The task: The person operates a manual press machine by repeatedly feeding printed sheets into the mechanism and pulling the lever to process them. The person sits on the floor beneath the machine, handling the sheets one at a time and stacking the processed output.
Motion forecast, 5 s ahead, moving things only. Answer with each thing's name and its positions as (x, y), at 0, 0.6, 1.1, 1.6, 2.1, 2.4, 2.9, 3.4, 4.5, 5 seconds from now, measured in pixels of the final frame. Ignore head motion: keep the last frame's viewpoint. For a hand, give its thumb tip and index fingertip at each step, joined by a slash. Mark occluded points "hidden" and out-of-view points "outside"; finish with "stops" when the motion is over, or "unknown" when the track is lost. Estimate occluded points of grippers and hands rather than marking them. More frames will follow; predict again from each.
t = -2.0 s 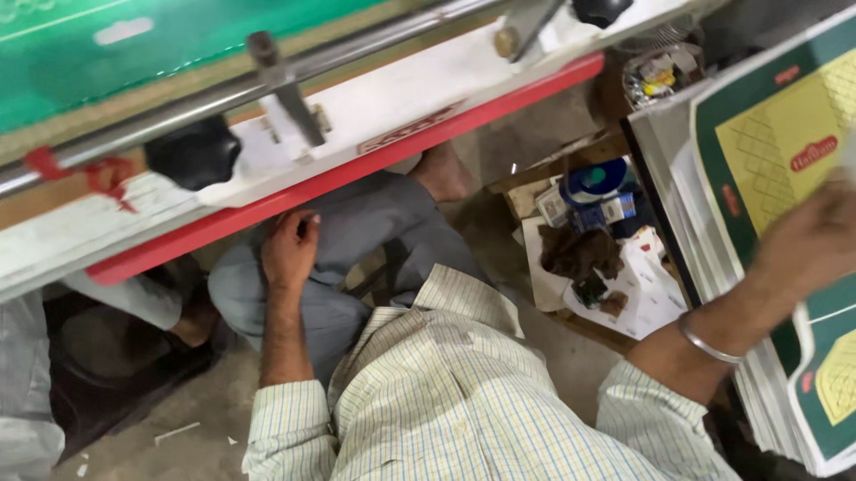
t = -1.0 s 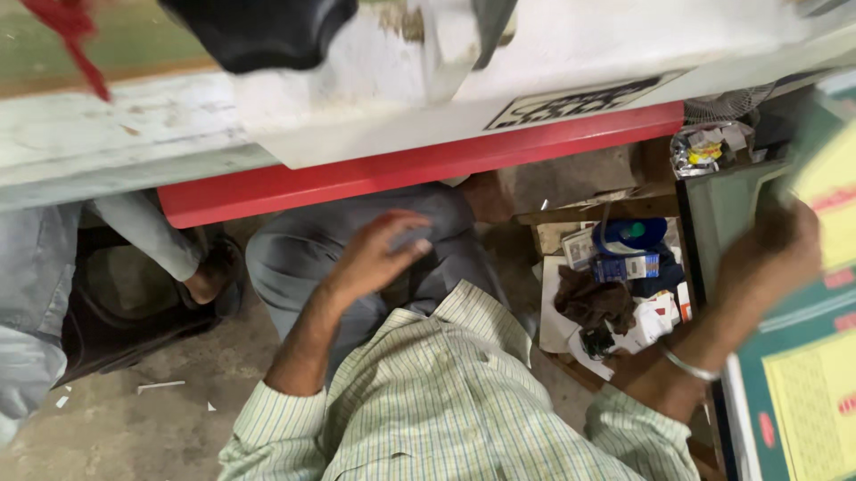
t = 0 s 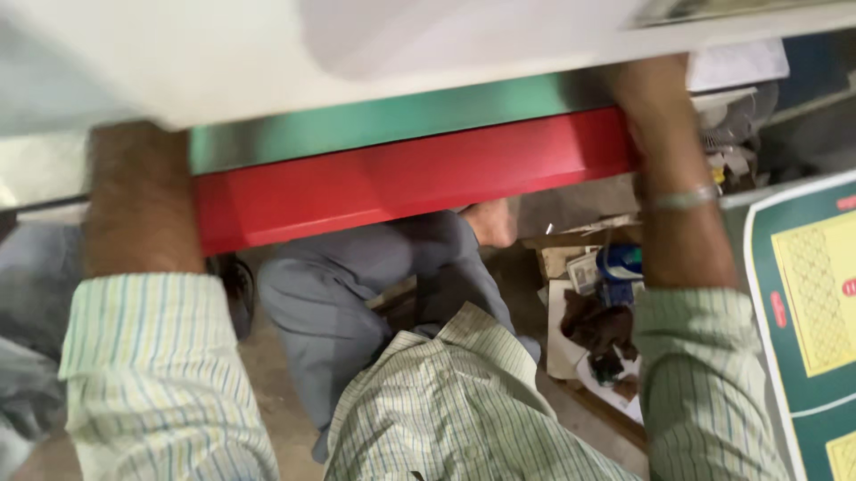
green and yellow printed sheet: (809, 321) (809, 321) (809, 321) (809, 321) outside outside outside (850, 358) (756, 184) hidden
left hand: (200, 24)/(187, 10) (211, 144)/(195, 137) (222, 155)/(199, 148) (347, 302)/(325, 276) (360, 237)/(349, 218) (358, 239)/(350, 220) (362, 239)/(353, 222) (368, 237)/(360, 218) (548, 157)/(569, 131) (224, 44)/(218, 25)
right hand: (602, 41)/(603, 31) (605, 78)/(608, 60) (636, 67)/(647, 43) (659, 226)/(698, 201) (759, 293)/(768, 287) (750, 292)/(765, 293) (771, 294)/(783, 295) (788, 291)/(797, 283) (616, 121)/(612, 98) (649, 75)/(645, 71)

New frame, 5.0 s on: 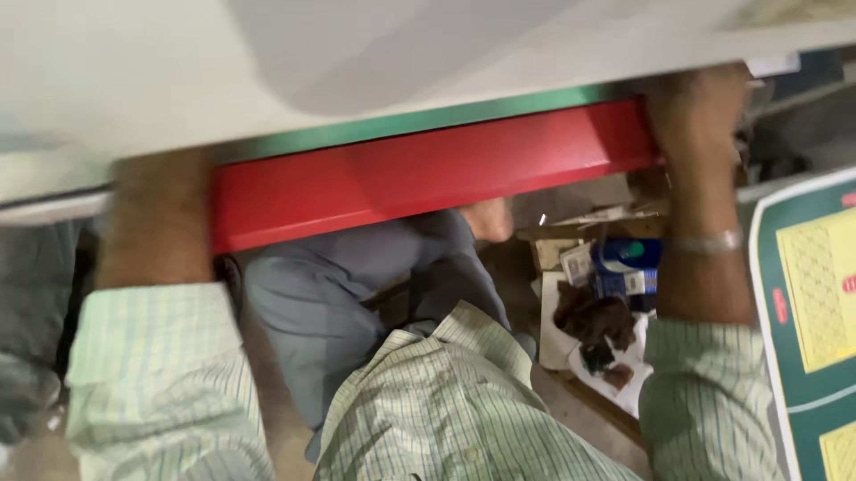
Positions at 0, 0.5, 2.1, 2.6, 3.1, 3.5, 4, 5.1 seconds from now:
green and yellow printed sheet: (813, 327) (813, 327) (813, 327) (827, 305) (833, 311) (853, 321) (832, 331) (453, 86)
left hand: (208, 24)/(201, 3) (196, 114)/(189, 100) (407, 302)/(413, 286) (407, 285)/(402, 280) (407, 286)/(404, 280) (388, 251)/(384, 240) (381, 263)/(378, 251) (313, 44)/(310, 37)
right hand: (655, 67)/(651, 62) (606, 75)/(608, 81) (544, 273)/(523, 273) (753, 286)/(763, 287) (809, 299)/(810, 297) (793, 281)/(787, 275) (767, 280)/(772, 273) (665, 103)/(654, 85)

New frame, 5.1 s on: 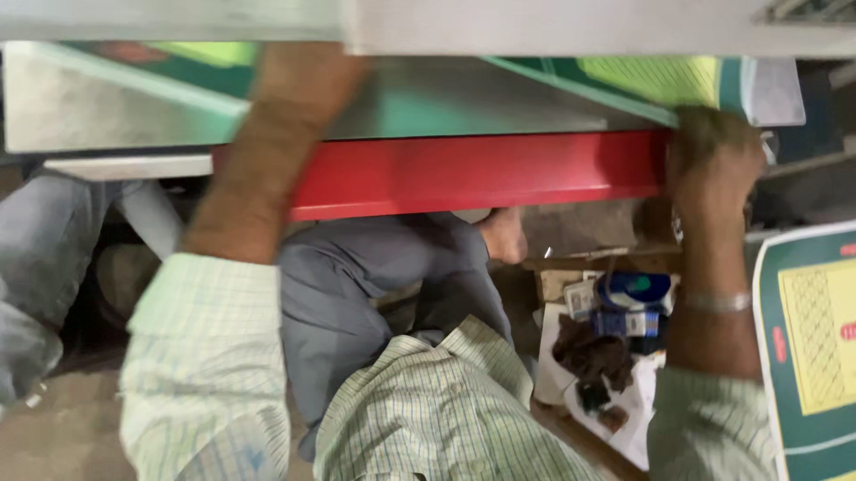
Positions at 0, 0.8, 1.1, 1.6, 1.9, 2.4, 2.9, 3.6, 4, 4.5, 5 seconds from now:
green and yellow printed sheet: (812, 354) (812, 354) (812, 354) (812, 354) (840, 339) (816, 320) (827, 310) (840, 308) (851, 276) outside (809, 211)
left hand: (364, 42)/(362, 37) (316, 120)/(288, 81) (310, 128)/(297, 101) (352, 258)/(350, 247) (370, 242)/(366, 230) (368, 247)/(360, 241) (379, 247)/(369, 239) (400, 229)/(388, 224) (405, 224)/(396, 210) (433, 252)/(431, 234) (607, 134)/(622, 120)
right hand: (677, 124)/(667, 107) (625, 87)/(638, 75) (628, 107)/(631, 93) (713, 233)/(748, 220) (731, 315)/(769, 312) (745, 333)/(753, 331) (760, 324)/(772, 331) (802, 297)/(810, 292) (815, 308)/(826, 299) outside/(838, 278) (623, 161)/(633, 125)

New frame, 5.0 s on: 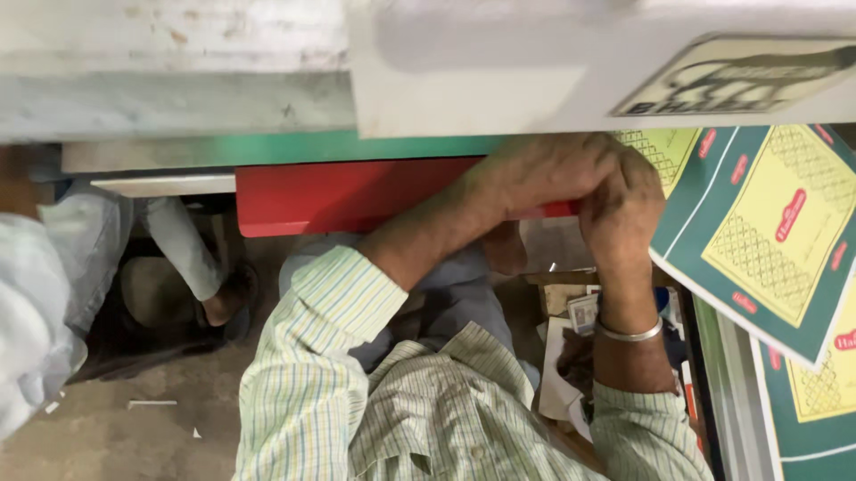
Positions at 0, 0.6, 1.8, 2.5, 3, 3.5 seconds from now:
green and yellow printed sheet: (813, 408) (813, 408) (813, 408) (827, 368) (837, 381) (842, 397)
left hand: (590, 157)/(604, 144) (294, 36)/(284, 10) (381, 287)/(381, 272) (371, 259)/(369, 252) (375, 255)/(374, 247) (378, 256)/(377, 247)
right hand: (606, 181)/(613, 149) (628, 77)/(636, 65) (673, 244)/(697, 227) (763, 354)/(791, 347) (792, 366)/(791, 367) (781, 364)/(789, 380)

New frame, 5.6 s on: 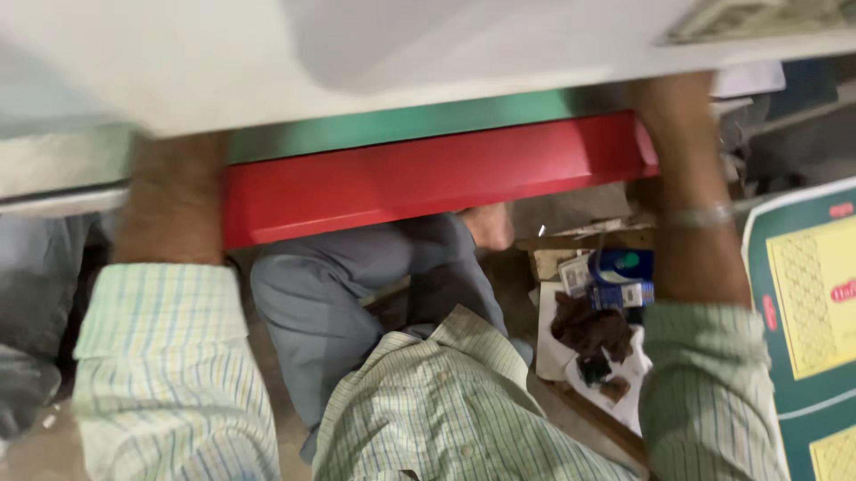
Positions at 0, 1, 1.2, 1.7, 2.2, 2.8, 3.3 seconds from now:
green and yellow printed sheet: (809, 334) (809, 334) (809, 334) (809, 334) outside (839, 361) (811, 337)
left hand: (240, 19)/outside (267, 153)/(231, 111) (259, 156)/(216, 110) (394, 367)/(380, 286) (368, 217)/(363, 201) (369, 220)/(360, 210) (372, 216)/(362, 211)
right hand: (641, 52)/(634, 32) (614, 100)/(616, 74) (614, 96)/(621, 71) (649, 237)/(687, 210) (742, 317)/(796, 311) (819, 331)/(818, 335) (779, 316)/(787, 305)

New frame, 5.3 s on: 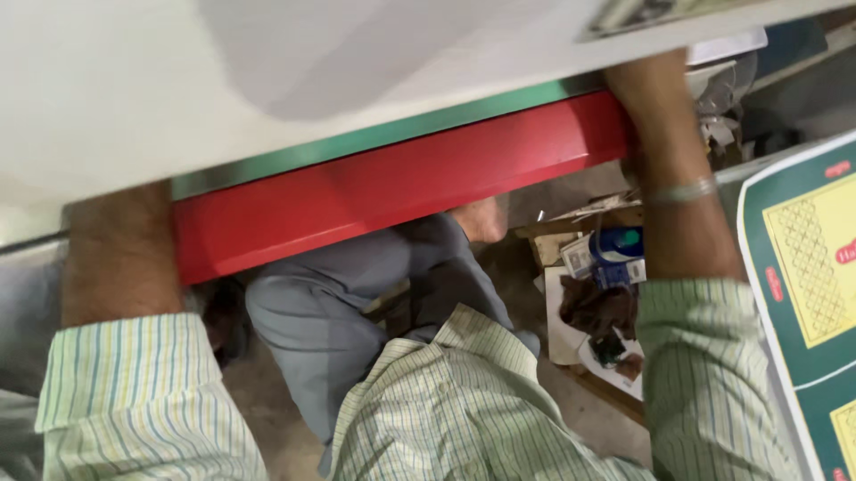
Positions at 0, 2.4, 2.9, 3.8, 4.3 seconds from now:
green and yellow printed sheet: (809, 307) hidden hidden (787, 305) (806, 314)
left hand: (182, 13)/outside (376, 235)/(367, 227) (376, 235)/(366, 229) (374, 245)/(363, 233) (382, 247)/(375, 234)

